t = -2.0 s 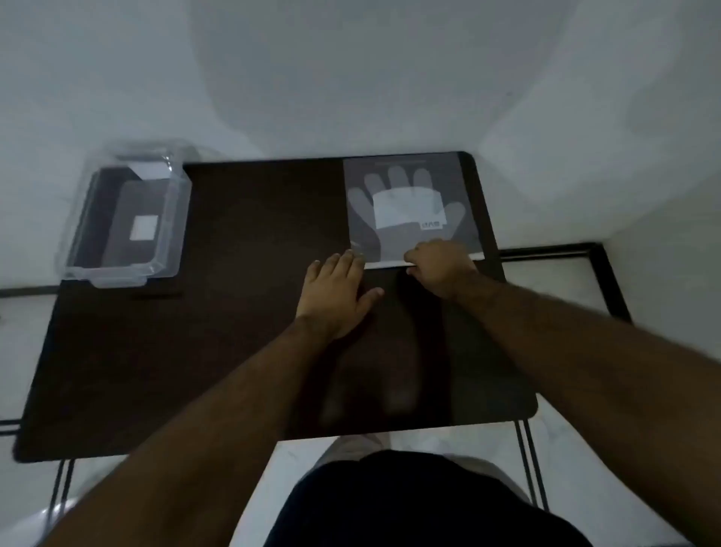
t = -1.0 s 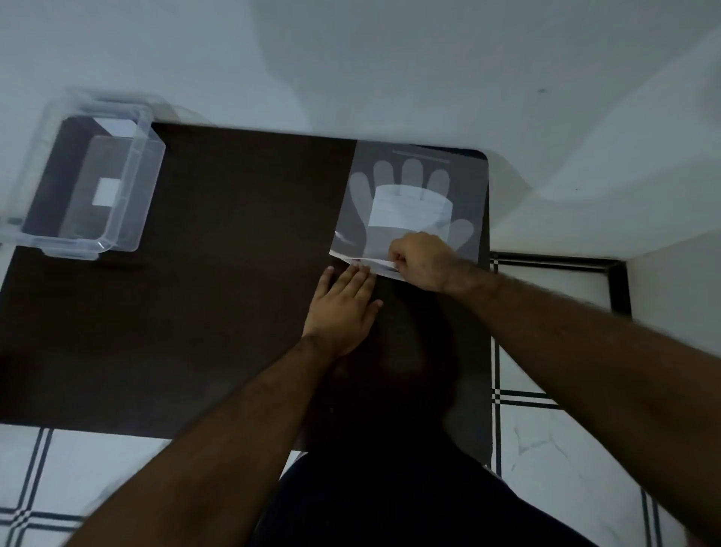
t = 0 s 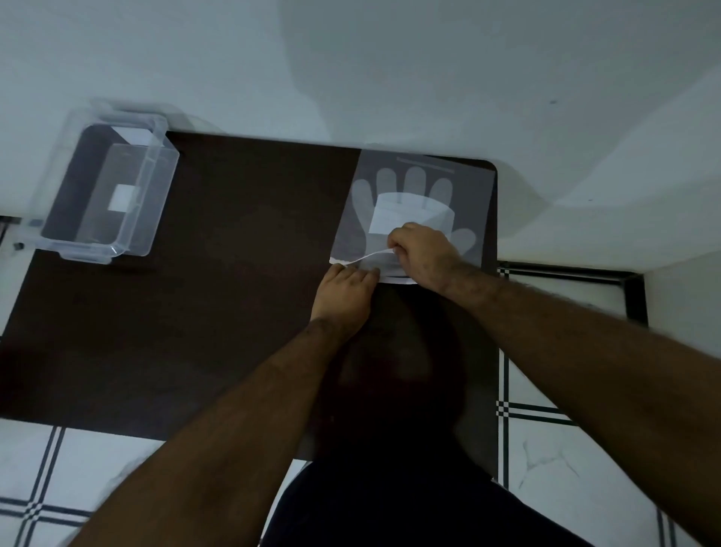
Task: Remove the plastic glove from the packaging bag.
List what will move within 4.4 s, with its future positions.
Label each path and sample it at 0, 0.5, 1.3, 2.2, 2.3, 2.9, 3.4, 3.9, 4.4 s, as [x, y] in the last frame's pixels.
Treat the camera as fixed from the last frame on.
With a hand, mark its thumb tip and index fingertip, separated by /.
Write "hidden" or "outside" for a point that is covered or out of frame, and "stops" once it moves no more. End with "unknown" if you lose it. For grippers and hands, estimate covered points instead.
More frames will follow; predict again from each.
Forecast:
translucent zip packaging bag with white label: [413, 215] [410, 216] [411, 214] [400, 219] stops
clear plastic glove: [408, 222] [408, 222] [405, 220] [386, 245] [384, 259] [369, 356] [365, 377] [363, 388] [357, 391]
left hand: [368, 288]/[373, 271] [376, 274]/[372, 268] [379, 269]/[377, 259] [379, 293]/[375, 294] [381, 308]/[376, 307] [354, 407]/[349, 409] [349, 425]/[343, 424] [335, 446]/[329, 423] [295, 447]/[301, 437]
right hand: [397, 245]/[393, 248] [392, 244]/[391, 247] [388, 239]/[392, 247] [374, 230]/[387, 205] [373, 228]/[386, 201] [382, 244]/[380, 209] [359, 362]/[359, 348] [364, 409]/[370, 391] [313, 436]/[324, 425]

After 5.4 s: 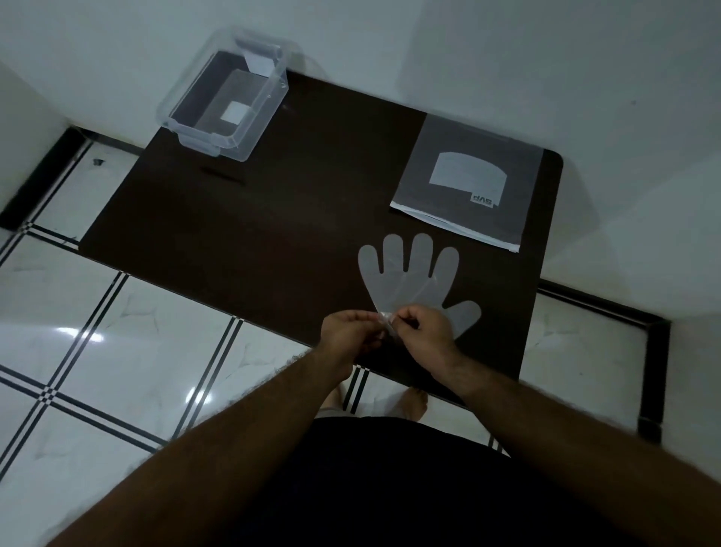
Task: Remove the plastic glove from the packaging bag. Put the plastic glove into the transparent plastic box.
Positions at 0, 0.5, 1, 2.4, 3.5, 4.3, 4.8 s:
clear plastic glove: [412, 293] [413, 292] [464, 260] [328, 126] outside outside [199, 12]
clear plastic glove: hidden [413, 310] [417, 304] [426, 274] stops
left hand: [380, 326]/[381, 321] [399, 321]/[403, 306] [405, 321]/[397, 319] [294, 71]/[293, 82] outside outside [181, 43]/[190, 41]
right hand: [391, 318]/[390, 321] [435, 294]/[430, 298] [492, 235]/[487, 241] [368, 77]/[367, 72] outside outside [206, 55]/[213, 63]

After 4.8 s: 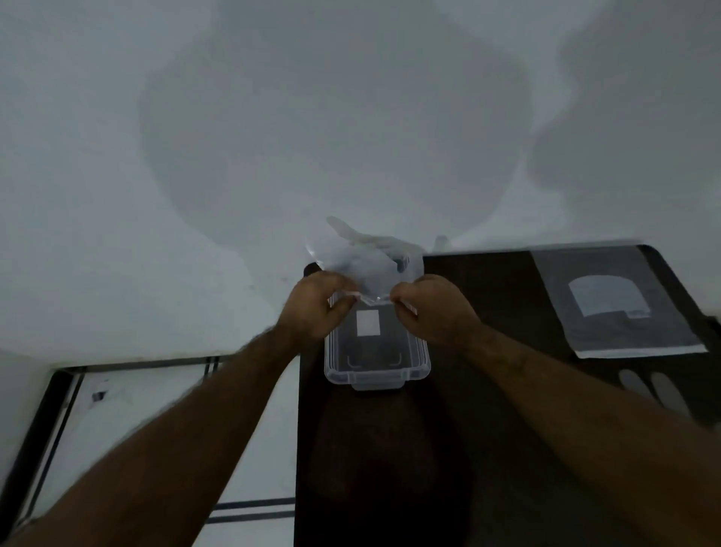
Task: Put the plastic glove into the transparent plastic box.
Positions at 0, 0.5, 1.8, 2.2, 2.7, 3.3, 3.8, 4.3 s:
clear plastic glove: [367, 264] [371, 312] [369, 321] [371, 319] [371, 318] [371, 314] [372, 319] [374, 323]
left hand: [352, 297]/[354, 290] [351, 342]/[350, 339] [350, 305]/[353, 296] [349, 287]/[360, 273] [350, 317]/[356, 304] [347, 354]/[347, 349] [353, 368]/[353, 361] [385, 365]/[401, 348]
right hand: [395, 303]/[399, 306] [384, 359]/[384, 351] [381, 353]/[378, 344] [383, 354]/[376, 342] [376, 346]/[378, 334] [387, 354]/[383, 344] [399, 360]/[392, 345] [455, 362]/[445, 353]

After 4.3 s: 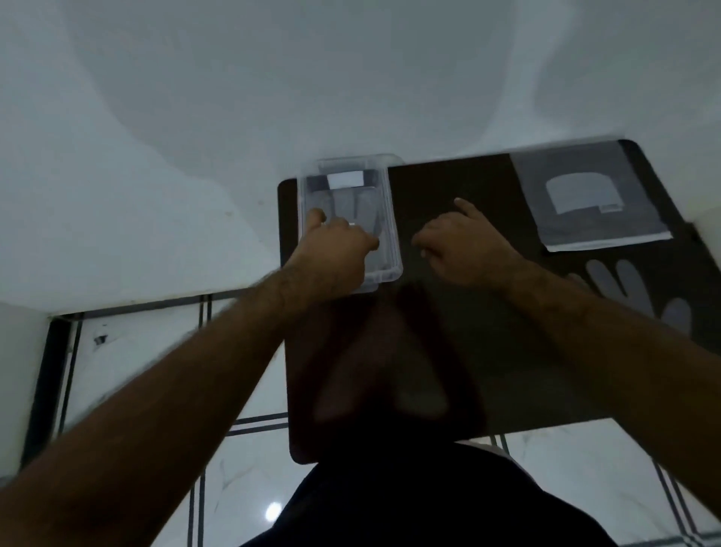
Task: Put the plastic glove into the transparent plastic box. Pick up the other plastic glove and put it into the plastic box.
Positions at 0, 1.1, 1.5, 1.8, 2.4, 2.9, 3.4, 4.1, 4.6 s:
clear plastic glove: [633, 302] [591, 330] [593, 346] [578, 322] [400, 200] [325, 126] [339, 136] [351, 234] [349, 236]
left hand: [357, 259]/[372, 245] [654, 425]/[651, 388] [656, 413]/[649, 404] [639, 335]/[636, 333] [386, 165]/[389, 159] [255, 37]/[265, 40] [297, 192]/[307, 185] [320, 241]/[319, 243] [331, 260]/[319, 262]
right hand: [425, 252]/[416, 247] [701, 414]/[678, 385] [699, 410]/[691, 406] [693, 330]/[691, 330] [449, 147]/[444, 125] [342, 59]/[341, 52] [367, 176]/[363, 168] [365, 251]/[364, 252] [344, 247]/[350, 238]

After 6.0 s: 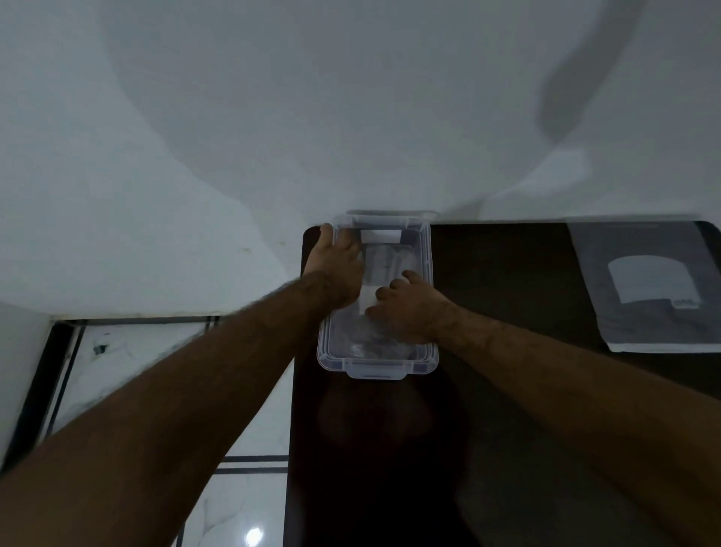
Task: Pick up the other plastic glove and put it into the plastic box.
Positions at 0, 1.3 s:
left hand: [355, 276]/[352, 256] [347, 291]/[341, 271]
right hand: [384, 333]/[368, 309] [400, 332]/[389, 315]

